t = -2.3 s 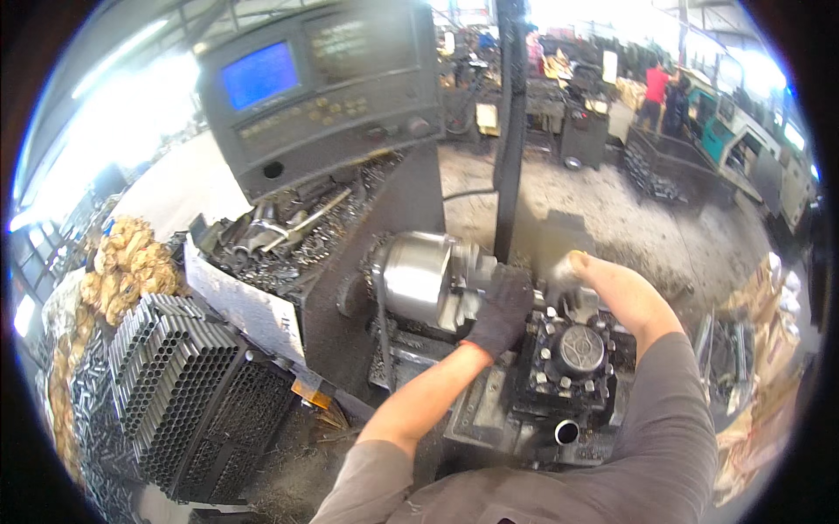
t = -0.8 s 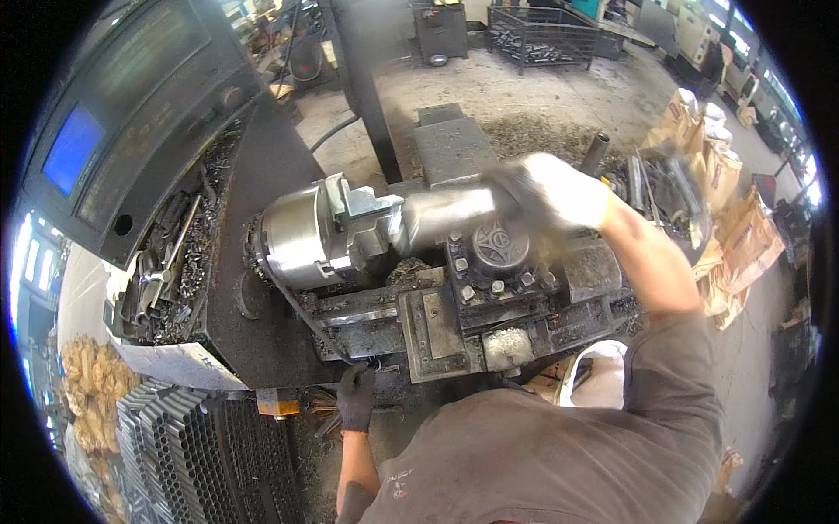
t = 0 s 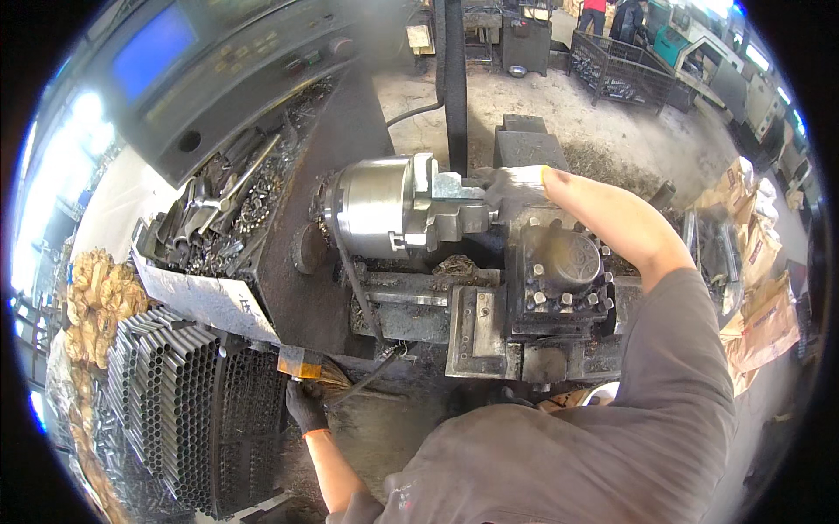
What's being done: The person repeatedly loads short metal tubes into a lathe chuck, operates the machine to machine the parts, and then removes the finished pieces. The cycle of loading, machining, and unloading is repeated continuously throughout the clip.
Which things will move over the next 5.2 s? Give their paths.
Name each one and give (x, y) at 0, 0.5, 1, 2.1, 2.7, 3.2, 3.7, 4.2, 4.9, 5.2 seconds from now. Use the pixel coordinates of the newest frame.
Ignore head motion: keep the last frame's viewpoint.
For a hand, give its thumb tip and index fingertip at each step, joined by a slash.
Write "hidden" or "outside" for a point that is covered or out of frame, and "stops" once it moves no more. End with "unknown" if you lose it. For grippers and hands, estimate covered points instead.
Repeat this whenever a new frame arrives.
left hand: (290, 378)/(298, 377) (310, 221)/(289, 197) (384, 193)/(370, 175) (508, 509)/(514, 505) outside outside outside outside outside outside
right hand: (485, 208)/(472, 190) (579, 331)/(567, 313) (542, 379)/(530, 368) (392, 416)/(392, 412) (336, 473)/(340, 469) outside unknown

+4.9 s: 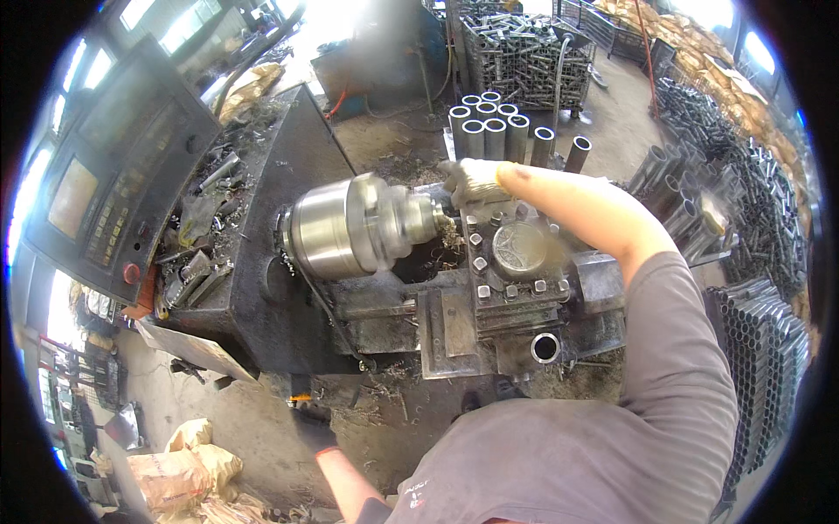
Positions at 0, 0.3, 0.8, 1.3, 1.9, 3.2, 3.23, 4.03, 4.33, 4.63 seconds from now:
short steel tube: (440, 214) (440, 214) (440, 208) (465, 212) hidden hidden hidden (542, 174) (632, 188) (608, 352)
short steel tube: (535, 351) (535, 351) (535, 351) (535, 351) (537, 352) (468, 213) (469, 213) (442, 211) stops
left hand: (294, 407)/(303, 407) (382, 425)/(389, 426) (397, 418)/(401, 417) (408, 420)/(408, 419) (546, 372)/(532, 334) (279, 411)/(298, 418) (279, 411)/(297, 419) (215, 351)/(193, 346) (165, 227)/(137, 212) (408, 368)/(388, 323)
right hand: (462, 204)/(448, 178) (465, 182)/(464, 180) (446, 225)/(454, 223) (506, 210)/(499, 211) (557, 184)/(551, 166) (504, 222)/(505, 209) (502, 222)/(503, 209) (548, 194)/(551, 180) (621, 195)/(623, 186) (593, 362)/(586, 354)

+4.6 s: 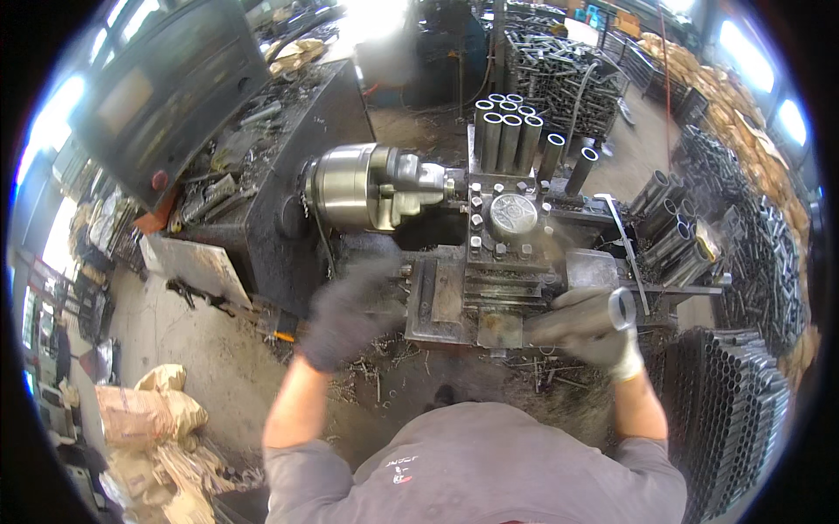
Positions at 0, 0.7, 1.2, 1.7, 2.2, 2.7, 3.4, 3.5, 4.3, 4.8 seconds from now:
short steel tube: (583, 318) (405, 455) outside outside outside stops
left hand: (395, 306)/(386, 258) outside outside outside outside outside outside outside unknown
right hand: (568, 331)/(562, 319) (413, 481)/(399, 467) outside outside unknown

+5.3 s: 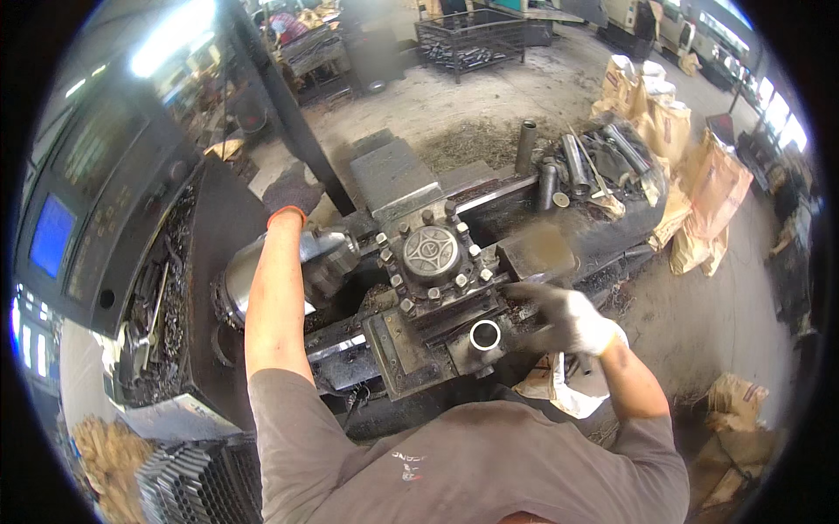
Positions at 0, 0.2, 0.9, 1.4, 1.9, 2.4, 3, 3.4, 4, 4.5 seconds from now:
short steel tube: (482, 343) (467, 346) (378, 237) (362, 243) (362, 243) hidden hidden hidden hidden hidden
short steel tube: hidden hidden hidden hidden hidden hidden hidden hidden (176, 504) outside
left hand: (322, 186)/(299, 164) (322, 216)/(301, 191) (278, 463)/(287, 453) (280, 463)/(283, 462) (180, 223)/(153, 203) (384, 435)/(371, 427) outside outside outside outside
right hand: (530, 331)/(527, 298) (463, 352)/(456, 329) (400, 232)/(398, 233) (411, 210)/(393, 178) (624, 286)/(627, 286) (551, 354)/(554, 356) (354, 476)/(351, 473) outside/(182, 514) (181, 494)/(178, 490) outside

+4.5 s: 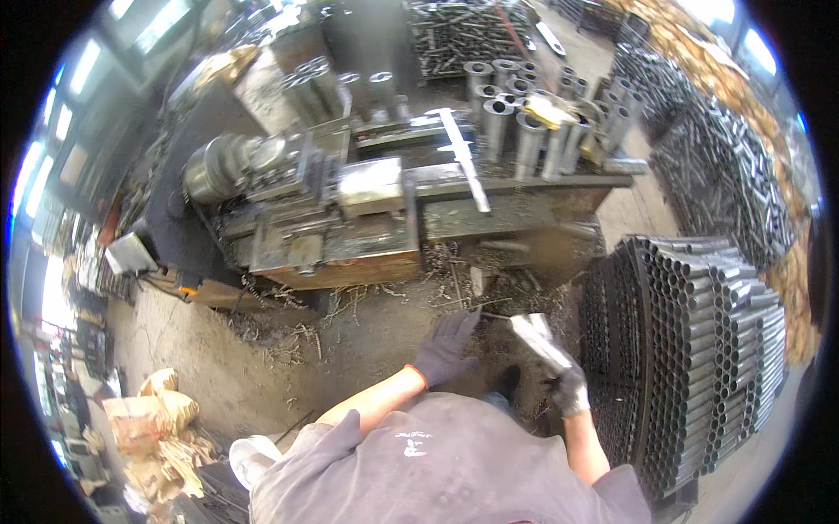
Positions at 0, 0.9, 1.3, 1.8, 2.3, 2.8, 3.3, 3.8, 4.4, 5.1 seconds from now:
short steel tube: hidden (272, 149) (272, 149) (272, 149) (272, 149) (286, 149) (340, 150) hidden hidden hidden
short steel tube: (535, 343) (244, 222) (246, 221) (246, 221) (246, 221) (246, 221) (246, 221) (262, 216) (289, 141) (293, 150)
short steel tube: (548, 338) (282, 235) (274, 231) stops
left hand: (472, 352)/(469, 320) (281, 230)/(275, 222) (226, 292)/(233, 291) (200, 308)/(204, 309) (244, 295)/(249, 296) (246, 206)/(235, 188) (275, 151)/(271, 136) (277, 226)/(277, 217) (238, 244)/(243, 241) (191, 318)/(202, 319)
right hand: (566, 361)/(554, 351) (276, 244)/(272, 226) (251, 191)/(239, 179) (284, 182)/(283, 181) (276, 129)/(284, 124) (297, 158)/(302, 156) (363, 150)/(361, 144) (261, 127)/(250, 117) (323, 132)/(328, 125) (327, 153)/(332, 148)

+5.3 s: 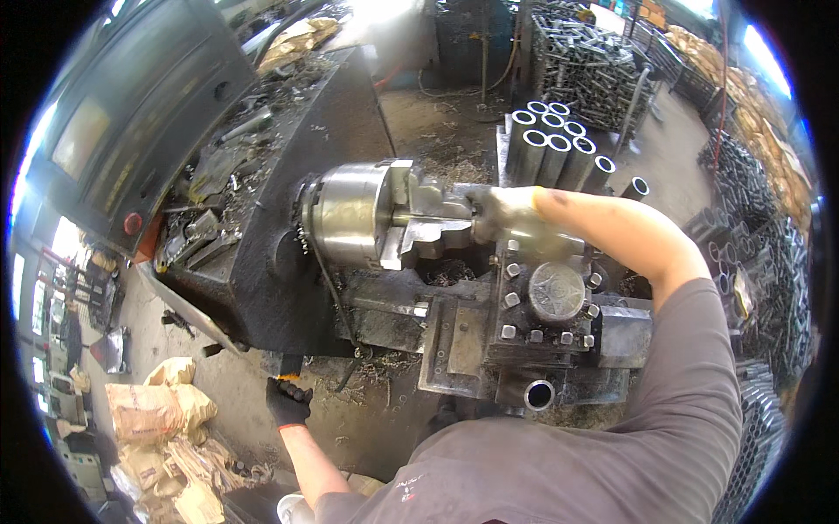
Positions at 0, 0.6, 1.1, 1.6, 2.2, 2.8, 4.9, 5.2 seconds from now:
short steel tube: hidden (593, 200) (618, 349) (440, 465) outside outside stops
short steel tube: (469, 216) (481, 229) (481, 229) (481, 229) hidden hidden hidden hidden
left hand: (267, 379)/(281, 388) (206, 326)/(184, 316) (223, 222)/(196, 183) (411, 467)/(398, 457) outside outside outside outside
right hand: (490, 242)/(484, 225) (588, 213)/(589, 195) (629, 366)/(655, 313) (436, 479)/(420, 458) outside outside unknown

